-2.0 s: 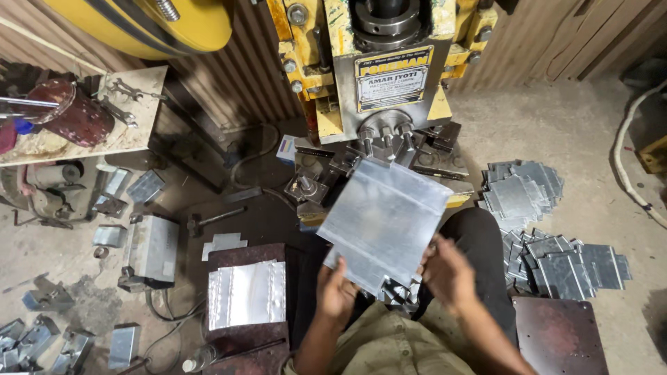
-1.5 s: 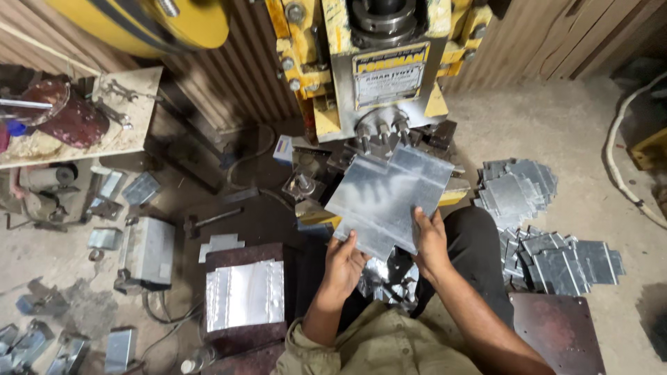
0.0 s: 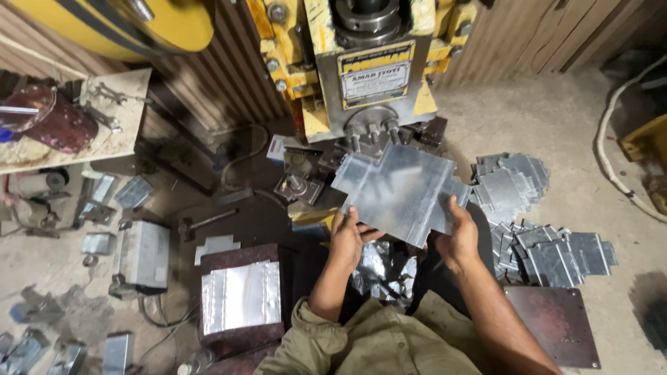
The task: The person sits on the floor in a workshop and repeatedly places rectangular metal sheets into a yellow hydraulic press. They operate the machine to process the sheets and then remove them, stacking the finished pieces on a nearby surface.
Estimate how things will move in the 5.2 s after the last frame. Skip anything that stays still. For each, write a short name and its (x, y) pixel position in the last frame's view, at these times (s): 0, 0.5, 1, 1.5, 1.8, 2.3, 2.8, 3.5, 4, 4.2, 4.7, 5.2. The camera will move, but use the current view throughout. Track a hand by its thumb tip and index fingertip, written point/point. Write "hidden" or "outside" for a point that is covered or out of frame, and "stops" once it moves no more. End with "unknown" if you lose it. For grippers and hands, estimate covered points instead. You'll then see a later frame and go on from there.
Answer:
galvanized metal sheet: (399, 193) (399, 190) (508, 206) (500, 194) stops
galvanized metal sheet: (241, 297) (241, 297) (241, 297) (241, 297) (241, 297) (228, 284) (231, 276) (376, 240) (383, 209) (381, 208) (378, 218) (406, 214)
left hand: (352, 207)/(359, 204) (352, 204)/(357, 199) (346, 243)/(373, 246) (268, 269)/(267, 268) (269, 277)/(272, 285) (259, 290)/(268, 297) (251, 280)/(254, 284) (329, 260)/(338, 259) (261, 240)/(288, 238) (257, 244)/(284, 243) (284, 228)/(307, 226) (358, 234)/(353, 220)
right hand: (454, 198)/(436, 196) (451, 194)/(436, 191) (549, 249)/(540, 237) (571, 242)/(572, 239) (544, 226)/(547, 215) (422, 220)/(421, 210) (371, 254)/(365, 250) (405, 277)/(398, 270) (405, 224)/(400, 217) (406, 221)/(399, 217) (412, 239)/(405, 232) (493, 230)/(453, 220)

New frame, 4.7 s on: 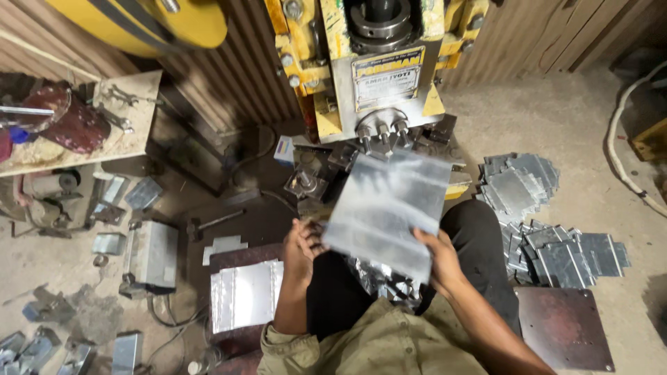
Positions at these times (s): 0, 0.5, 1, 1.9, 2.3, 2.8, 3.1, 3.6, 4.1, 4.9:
galvanized metal sheet: (388, 210) (415, 207) (421, 193) (399, 215) (386, 210) (392, 195) (392, 197) (400, 233) (408, 199) (410, 186)
left hand: (294, 222)/(316, 220) (367, 228)/(361, 214) (363, 207)/(372, 203) (336, 226)/(344, 217) (362, 259)/(357, 234) (368, 239)/(368, 220) (370, 239)/(368, 218) (329, 222)/(351, 221) (358, 217)/(363, 209) (363, 200)/(367, 197)
right hand: (421, 233)/(412, 227) (501, 224)/(461, 215) (460, 211)/(456, 202) (471, 192)/(441, 204) (419, 223)/(420, 205) (424, 200)/(432, 190) (424, 199)/(427, 189) (434, 215)/(429, 204) (458, 210)/(455, 205) (458, 187)/(450, 184)

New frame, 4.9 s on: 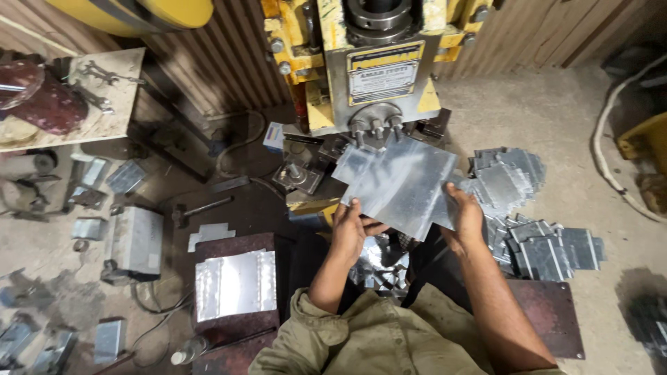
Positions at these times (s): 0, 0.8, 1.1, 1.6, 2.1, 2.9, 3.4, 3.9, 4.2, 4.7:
galvanized metal sheet: (401, 185) (507, 187) stops
galvanized metal sheet: (236, 284) (236, 284) (236, 284) (234, 284) (232, 259) (379, 231) (382, 196) (385, 226) (400, 217) (402, 195)
left hand: (353, 199)/(357, 196) (257, 267)/(249, 270) (266, 277)/(272, 277) (232, 309)/(236, 317) (242, 273)/(239, 273) (322, 216)/(321, 200) (361, 258)/(361, 240) (290, 208)/(291, 194) (340, 222)/(332, 215) (349, 208)/(357, 208)
right hand: (449, 187)/(441, 184) (534, 193)/(508, 192) (505, 211)/(492, 212) (447, 212)/(445, 212) (386, 238)/(379, 237) (406, 256)/(409, 236) (409, 209)/(408, 200) (418, 227)/(419, 214) (480, 198)/(436, 202) (446, 203)/(436, 198)

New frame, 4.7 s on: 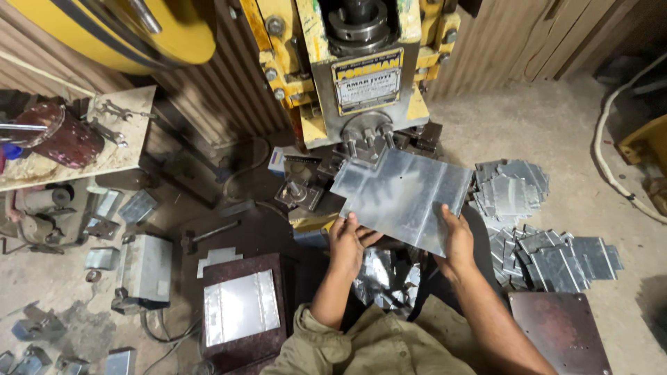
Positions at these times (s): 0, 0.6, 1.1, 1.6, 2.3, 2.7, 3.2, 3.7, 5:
galvanized metal sheet: (402, 198) (405, 185) (390, 219) (380, 210) (384, 199) (389, 236) (398, 195) stops
left hand: (352, 212)/(360, 213) (335, 196)/(357, 197) (320, 225)/(331, 224) (345, 256)/(341, 235) (345, 234)/(345, 213) (319, 218)/(339, 214) (349, 216)/(353, 209) (350, 210)/(360, 209) (365, 225)/(362, 212)
right hand: (445, 204)/(436, 200) (445, 196)/(438, 192) (451, 195)/(432, 199) (411, 226)/(412, 212) (410, 206)/(412, 194) (433, 217)/(423, 215) (452, 208)/(435, 204) (450, 203)/(435, 199) (463, 207)/(442, 206)

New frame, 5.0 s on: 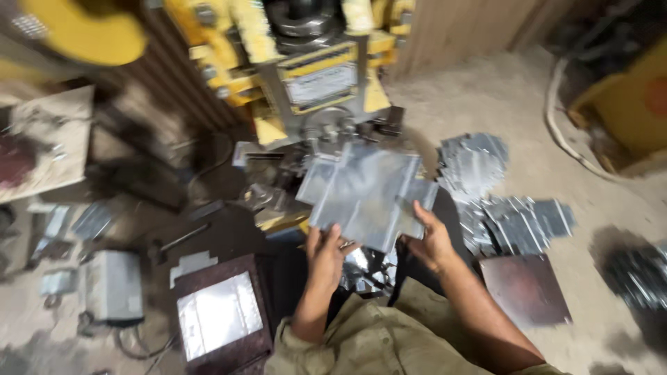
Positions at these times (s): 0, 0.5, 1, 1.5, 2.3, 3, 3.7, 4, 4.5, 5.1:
galvanized metal sheet: (365, 195) (426, 231) (466, 181) stops
galvanized metal sheet: (220, 316) (220, 316) (220, 316) (220, 316) (219, 310) (234, 313) (241, 313) (240, 311) (235, 308) (224, 269)
left hand: (335, 229)/(330, 216) (319, 240)/(337, 229) (267, 281)/(269, 283) (233, 309)/(251, 308) (268, 284)/(254, 270) (245, 329)/(249, 339) (254, 320)/(263, 325) (275, 305)/(265, 299) (265, 312)/(254, 299) (202, 332)/(192, 306)
right hand: (428, 199)/(409, 200) (456, 238)/(451, 233) (553, 188)/(539, 181) (489, 181)/(480, 179) (383, 253)/(377, 252) (353, 267)/(348, 269) (354, 273)/(348, 275) (354, 274)/(347, 276) (346, 271)/(342, 273) (347, 275)/(340, 270)

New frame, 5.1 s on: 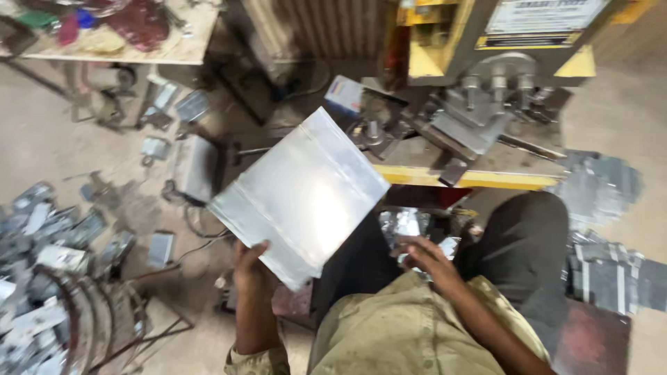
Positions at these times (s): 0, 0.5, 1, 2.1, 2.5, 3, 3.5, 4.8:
galvanized metal sheet: (299, 196) (449, 221) (455, 185) (495, 208) (493, 177) (496, 177) (496, 173) (470, 176)
left hand: (264, 247)/(259, 219) (412, 269)/(407, 240) (360, 234)/(365, 213) (417, 199)/(417, 186) (423, 183)/(404, 168) (431, 182)/(435, 170) (412, 172)/(426, 175) (421, 210)/(428, 193)
right hand: (413, 249)/(404, 240) (467, 265)/(466, 247) (484, 213)/(484, 198) (605, 212)/(549, 204) (538, 204)/(541, 187) (545, 194)/(546, 182) (543, 193)/(546, 178) (497, 188)/(492, 179)

